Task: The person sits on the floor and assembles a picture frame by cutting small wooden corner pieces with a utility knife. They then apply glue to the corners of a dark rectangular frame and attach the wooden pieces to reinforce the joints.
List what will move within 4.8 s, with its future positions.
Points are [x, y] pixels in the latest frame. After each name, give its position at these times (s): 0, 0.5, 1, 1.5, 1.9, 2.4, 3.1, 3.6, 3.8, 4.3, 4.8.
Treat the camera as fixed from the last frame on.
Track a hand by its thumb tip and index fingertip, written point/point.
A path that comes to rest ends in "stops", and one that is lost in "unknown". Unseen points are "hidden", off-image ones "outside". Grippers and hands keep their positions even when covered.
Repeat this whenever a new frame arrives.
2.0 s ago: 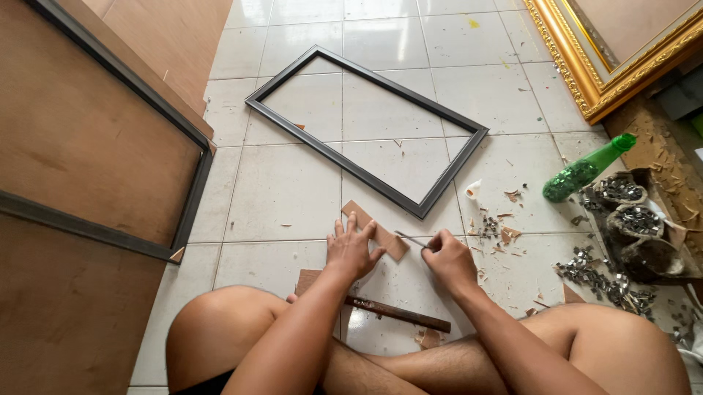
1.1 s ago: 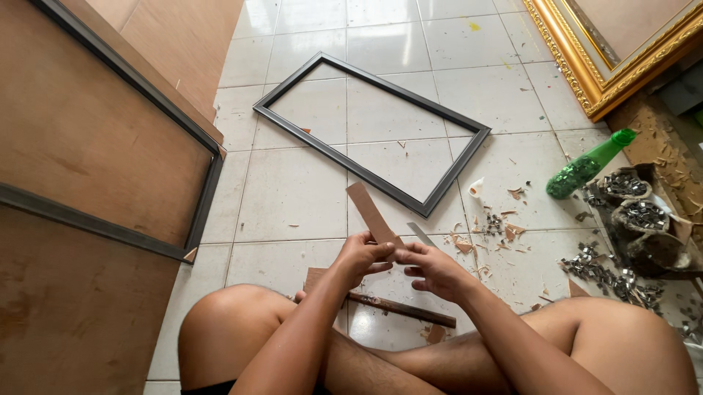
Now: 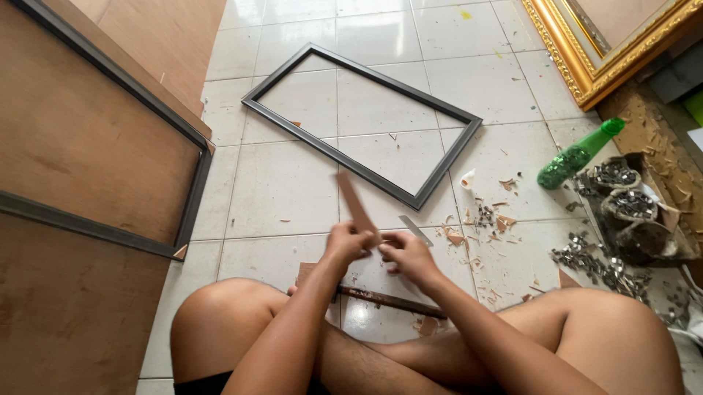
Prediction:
long wooden strip: [358, 206] [233, 244] stops
utility knife blade: [415, 229] [415, 229] [416, 228] [414, 225] [400, 219] [393, 217] [397, 220] [401, 222] hidden hidden hidden
square wooden piece: [308, 275] [318, 278] [375, 241] [389, 238] stops
left hand: [375, 233]/[369, 229] [268, 230]/[256, 240] [361, 233]/[365, 219] [377, 254]/[378, 232] [390, 259]/[384, 232] [388, 258]/[383, 239] stops
right hand: [376, 246]/[380, 234] [317, 274]/[323, 266] [422, 239]/[425, 228] [420, 236]/[422, 236] [398, 235]/[402, 229] [395, 226]/[404, 228] [394, 226]/[402, 229] [404, 220]/[409, 228] [395, 224]/[403, 227] [398, 222]/[402, 226] [397, 226]/[398, 233]

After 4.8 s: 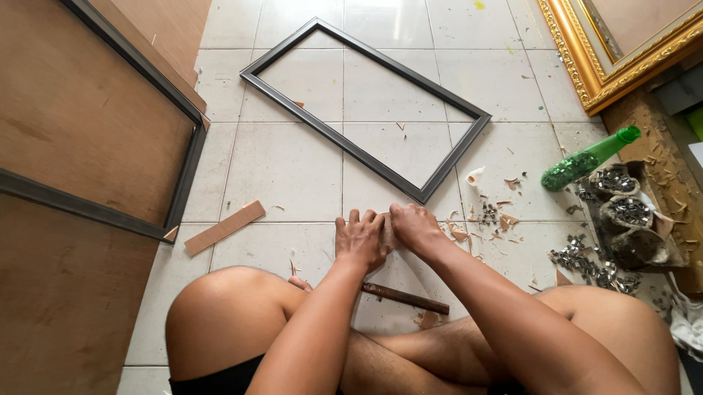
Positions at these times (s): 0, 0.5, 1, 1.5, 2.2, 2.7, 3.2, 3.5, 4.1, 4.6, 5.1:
utility knife blade: hidden hidden hidden [445, 262] [445, 262] [445, 262] [434, 238] [427, 214] [417, 231] [415, 225] [437, 224]
square wooden piece: [388, 230] [392, 227] [393, 239] [408, 225] [414, 225] [389, 204] [394, 215] [396, 218] [398, 220] [396, 220] [397, 225]
short rectangular wooden piece: hidden hidden hidden hidden [329, 199] [320, 213] stops
left hand: [385, 248]/[381, 226] [383, 244]/[379, 227] [387, 256]/[378, 220] [409, 208]/[410, 207] [336, 215]/[319, 187] [388, 218]/[381, 220] [388, 219]/[387, 194] [392, 220]/[394, 214] [392, 220]/[395, 219] [391, 222]/[392, 219] [380, 241]/[366, 224]
right hand: [395, 215]/[396, 222] [406, 244]/[404, 250] [417, 244]/[426, 228] [418, 224]/[410, 215] [413, 224]/[415, 222] [428, 255]/[434, 245] [430, 250]/[429, 247] [422, 226]/[419, 207] [413, 233]/[404, 223] [413, 232]/[404, 220] [431, 234]/[427, 229]

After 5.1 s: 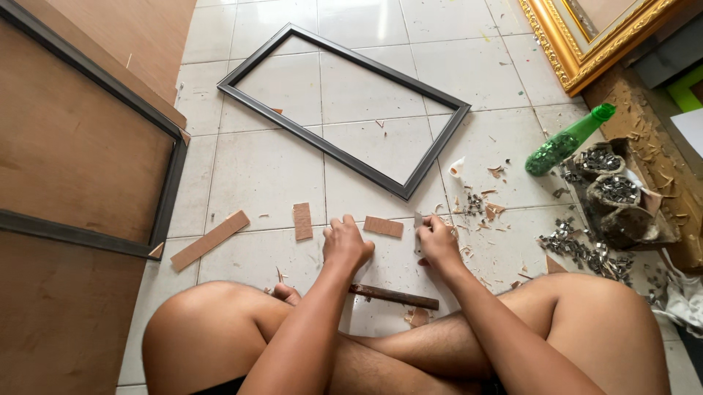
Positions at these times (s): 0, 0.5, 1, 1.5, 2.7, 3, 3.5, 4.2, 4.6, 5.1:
utility knife blade: [418, 224] hidden hidden hidden [418, 260] [418, 260] [405, 229] hidden hidden [406, 276]
square wooden piece: [383, 227] [390, 225] [388, 228] [390, 229] [381, 228] [383, 228] [390, 230] [386, 231] [389, 229] [393, 239]
left hand: [367, 244]/[352, 229] [379, 233]/[380, 236] [386, 236]/[380, 235] [386, 235]/[383, 232] [383, 230]/[388, 226] [374, 232]/[376, 211] [381, 237]/[381, 236] [381, 236]/[381, 237] [379, 235]/[379, 236] [393, 241]/[388, 228]
right hand: [417, 233]/[414, 228] [398, 225]/[402, 231] [391, 218]/[400, 230] [393, 219]/[397, 232] [414, 220]/[412, 215] [409, 264]/[421, 247] [406, 238]/[409, 237] [388, 225]/[395, 231] [392, 240]/[396, 245] [401, 239]/[402, 231]

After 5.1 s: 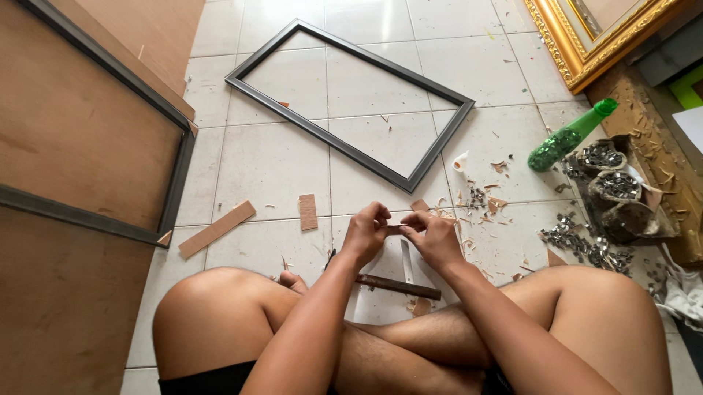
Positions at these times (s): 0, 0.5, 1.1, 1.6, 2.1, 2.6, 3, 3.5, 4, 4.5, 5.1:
utility knife blade: [406, 261] [406, 261] [406, 248] [406, 238] [412, 237] hidden hidden hidden hidden [405, 212] hidden
square wooden piece: [393, 229] [384, 226] [389, 218] [387, 220] [386, 221] [385, 217] [386, 218] [390, 221] [394, 223] [391, 218] [390, 217]
left hand: [393, 231]/[389, 218] [381, 226]/[381, 217] [377, 236]/[372, 227] [361, 237]/[361, 227] [375, 228]/[380, 219] [379, 228]/[383, 229] [382, 226]/[382, 228] [383, 226]/[384, 227] [384, 227]/[384, 228] [384, 217]/[385, 210] [385, 225]/[385, 228]
right hand: [401, 228]/[403, 220] [389, 224]/[394, 221] [398, 219]/[396, 211] [406, 250]/[409, 238] [411, 218]/[412, 222] [389, 212]/[396, 219] [388, 210]/[397, 220] [388, 217]/[392, 225] [402, 246]/[403, 248] [406, 218]/[409, 225] [392, 214]/[401, 221]

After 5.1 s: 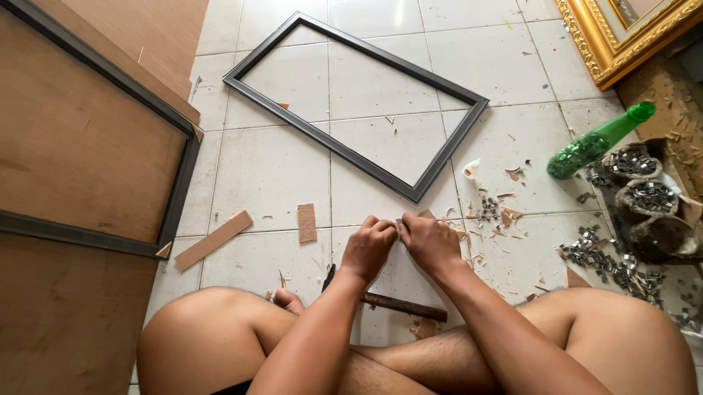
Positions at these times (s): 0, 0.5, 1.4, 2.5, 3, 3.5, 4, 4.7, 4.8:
utility knife blade: hidden hidden hidden hidden [429, 280] [429, 280] [429, 280] [429, 280] [424, 258]
square wooden piece: [398, 226] [397, 226] hidden [401, 231] [409, 235] [405, 240] stops
left hand: [391, 236]/[392, 238] [392, 234]/[392, 236] [391, 234]/[390, 236] [391, 235]/[390, 237] [400, 228]/[405, 230] [403, 243]/[405, 238] [399, 241]/[399, 236] [393, 245]/[395, 245] [392, 244]/[394, 244]
right hand: [399, 226]/[408, 232] [401, 220]/[406, 234] [397, 223]/[404, 234] [409, 257]/[411, 258] [418, 242]/[418, 236] [409, 240]/[409, 239] [412, 241]/[415, 238] [427, 260]/[426, 249] [428, 259]/[427, 247]

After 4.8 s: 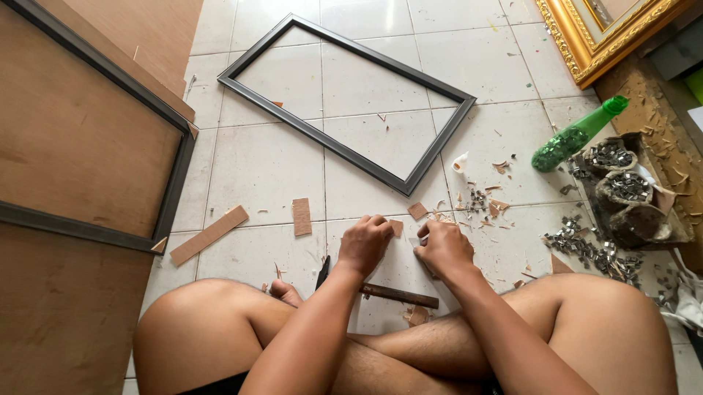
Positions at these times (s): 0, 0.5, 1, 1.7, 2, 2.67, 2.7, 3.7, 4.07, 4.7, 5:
utility knife blade: [417, 246] hidden hidden hidden hidden [407, 221] [407, 220] [408, 235] [409, 241] [426, 268] [426, 268]
left hand: [386, 235]/[388, 235] [387, 233]/[391, 234] [389, 231]/[390, 235] [391, 232]/[390, 232] [391, 232]/[390, 233] [382, 230]/[391, 225] [383, 232]/[391, 227] [393, 230]/[391, 230] [393, 228]/[391, 230] [400, 222]/[401, 218] [395, 228]/[394, 225]
right hand: [421, 248]/[420, 238] [404, 218]/[408, 223] [400, 219]/[406, 227] [399, 223]/[402, 231] [407, 243]/[408, 246] [409, 223]/[414, 232] [408, 222]/[414, 232] [399, 224]/[404, 233] [412, 245]/[419, 251] [409, 222]/[407, 218] [403, 227]/[406, 228]

